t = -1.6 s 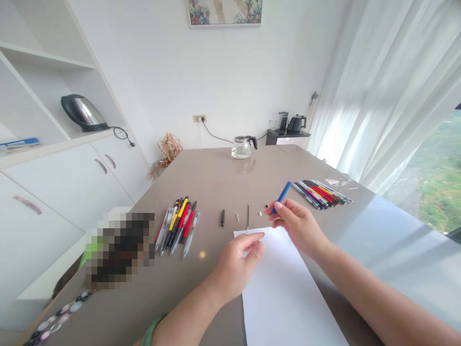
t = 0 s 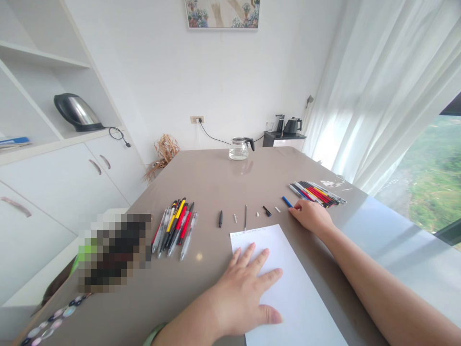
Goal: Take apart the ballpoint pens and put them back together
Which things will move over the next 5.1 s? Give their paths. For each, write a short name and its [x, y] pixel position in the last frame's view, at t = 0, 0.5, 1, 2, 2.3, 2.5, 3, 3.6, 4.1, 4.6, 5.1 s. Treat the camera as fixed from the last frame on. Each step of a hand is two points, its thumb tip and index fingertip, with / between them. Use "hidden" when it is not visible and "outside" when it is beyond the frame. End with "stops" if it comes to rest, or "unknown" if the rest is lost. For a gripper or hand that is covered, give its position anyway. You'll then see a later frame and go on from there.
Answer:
blue pen barrel: [288, 204] [288, 204] [288, 204] [289, 205] [289, 205] [289, 205] [287, 203] [287, 203] [287, 203] [264, 205] [243, 237]
right hand: [291, 209]/[296, 212] [291, 209]/[296, 212] [291, 209]/[296, 212] [310, 191]/[314, 187] [307, 194]/[311, 192] [304, 197]/[307, 197] [290, 208]/[296, 213] [291, 208]/[296, 214] [292, 208]/[296, 214] [277, 214]/[275, 221] [267, 226]/[266, 235]

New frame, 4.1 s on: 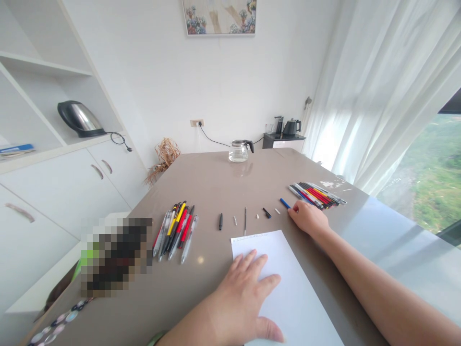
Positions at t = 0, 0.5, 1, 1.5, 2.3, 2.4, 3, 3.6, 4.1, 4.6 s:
blue pen barrel: [286, 205] [263, 208] [242, 240] [247, 247] [252, 242] [251, 244] [254, 246] [254, 246] [254, 246] [243, 238]
thin white pen plunger: [277, 211] [277, 211] [277, 211] [277, 211] [268, 234] [267, 235] hidden hidden hidden hidden
left hand: outside/[282, 279] [261, 255]/[257, 234] [241, 233]/[250, 239] [248, 238]/[256, 245] [254, 244]/[259, 239] [254, 245]/[260, 240] [255, 247]/[263, 244] [256, 247]/[263, 246] [255, 247]/[263, 245] [246, 236]/[251, 239]
right hand: [291, 210]/[296, 216] [275, 217]/[274, 223] [266, 229]/[265, 238] [280, 211]/[282, 215] [274, 233]/[273, 238] [273, 234]/[272, 241] [270, 240]/[270, 240] [269, 241]/[272, 243] [272, 233]/[273, 236] [279, 210]/[278, 215]

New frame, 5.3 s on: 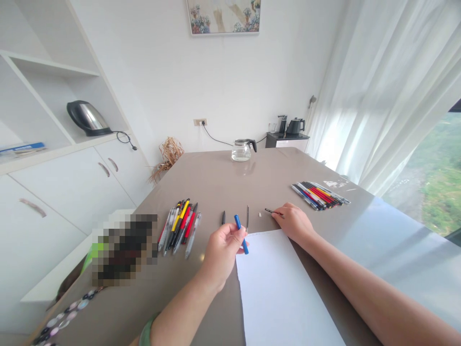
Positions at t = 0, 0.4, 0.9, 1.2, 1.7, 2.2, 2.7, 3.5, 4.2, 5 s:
blue pen barrel: [241, 235] [233, 226] [237, 229] [239, 231] [241, 233] [243, 235] [247, 239] [251, 239] [255, 244] [255, 244]
black pen clip cap: [270, 211] [255, 231] [249, 243] [250, 243] [248, 247] [246, 251] [245, 256] hidden hidden hidden
short white pen cam piece: [260, 214] [260, 214] [260, 214] [260, 214] [260, 214] [260, 214] hidden hidden [264, 234] hidden
left hand: [245, 229]/[247, 233] [234, 222]/[235, 225] [238, 225]/[240, 229] [241, 227]/[242, 231] [242, 227]/[245, 232] [247, 231]/[250, 236] [252, 238]/[255, 238] [255, 241]/[257, 241] [256, 247]/[260, 247] [257, 247]/[260, 246]
right hand: [275, 213]/[275, 217] [259, 239]/[258, 241] [253, 247]/[254, 249] [255, 245]/[256, 245] [258, 234]/[262, 244] [272, 215]/[267, 214] [269, 219]/[266, 223] [273, 219]/[275, 224] [270, 233]/[266, 234] [267, 239]/[261, 235]

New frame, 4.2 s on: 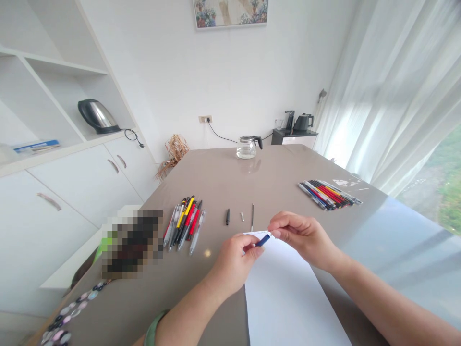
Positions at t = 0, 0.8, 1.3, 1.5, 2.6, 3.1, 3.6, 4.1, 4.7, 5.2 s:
blue pen barrel: [260, 243] [260, 243] [259, 241] [250, 231] [246, 234] [252, 238] [254, 241] [254, 239] [253, 234] [258, 245]
thin pen ink refill: [252, 216] [252, 216] [252, 216] [252, 216] [264, 196] [290, 218] [289, 227] [288, 220] [294, 208] [280, 218]
left hand: [261, 247]/[265, 247] [262, 247]/[265, 245] [260, 245]/[264, 243] [253, 235]/[255, 235] [252, 238]/[254, 234] [257, 241]/[259, 237] [258, 243]/[260, 241] [258, 244]/[260, 238] [257, 239]/[259, 238] [263, 249]/[265, 246]
right hand: [276, 234]/[272, 234] [273, 239]/[266, 235] [275, 224]/[268, 224] [272, 220]/[272, 228] [268, 205]/[265, 199] [288, 226]/[283, 225] [285, 235]/[281, 242] [286, 226]/[280, 228] [292, 209]/[288, 211] [281, 223]/[285, 232]

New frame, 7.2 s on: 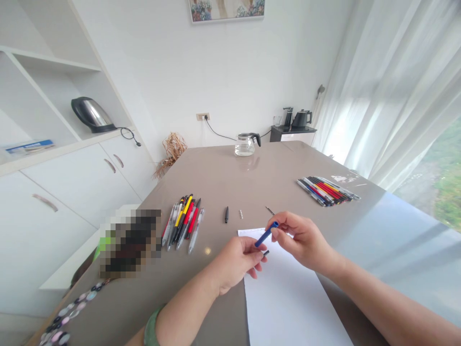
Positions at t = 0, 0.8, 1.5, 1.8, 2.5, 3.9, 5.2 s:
blue pen barrel: [266, 235] [270, 233] [263, 246] [263, 252] [267, 229] [261, 224] [259, 219]
left hand: [268, 254]/[268, 251] [271, 256]/[271, 250] [272, 255]/[272, 252] [268, 256]/[270, 253] [268, 256]/[268, 247] [250, 230]/[252, 247] [245, 225]/[251, 241]
right hand: [277, 233]/[272, 231] [278, 241]/[274, 230] [273, 252]/[268, 242] [273, 259]/[269, 253] [282, 219]/[283, 210] [278, 216]/[272, 217] [287, 209]/[284, 213]

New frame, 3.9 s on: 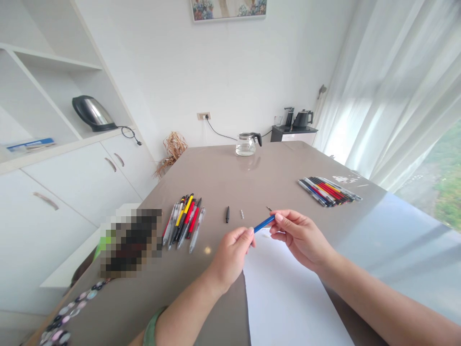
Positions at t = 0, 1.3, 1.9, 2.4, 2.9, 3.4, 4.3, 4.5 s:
blue pen barrel: [263, 224] [260, 220] [266, 224] [266, 223] [268, 226] [271, 233] [266, 243] [268, 244]
left hand: [252, 230]/[253, 247] [247, 225]/[252, 241] [252, 230]/[258, 247] [253, 229]/[258, 248] [256, 232]/[260, 250] [265, 242]/[272, 250] [269, 246]/[276, 249] [269, 249]/[274, 254]
right hand: [280, 217]/[274, 217] [289, 209]/[286, 213] [289, 211]/[281, 207] [287, 213]/[276, 210] [287, 214]/[278, 222] [286, 221]/[277, 225] [285, 243]/[273, 234] [290, 243]/[277, 234]

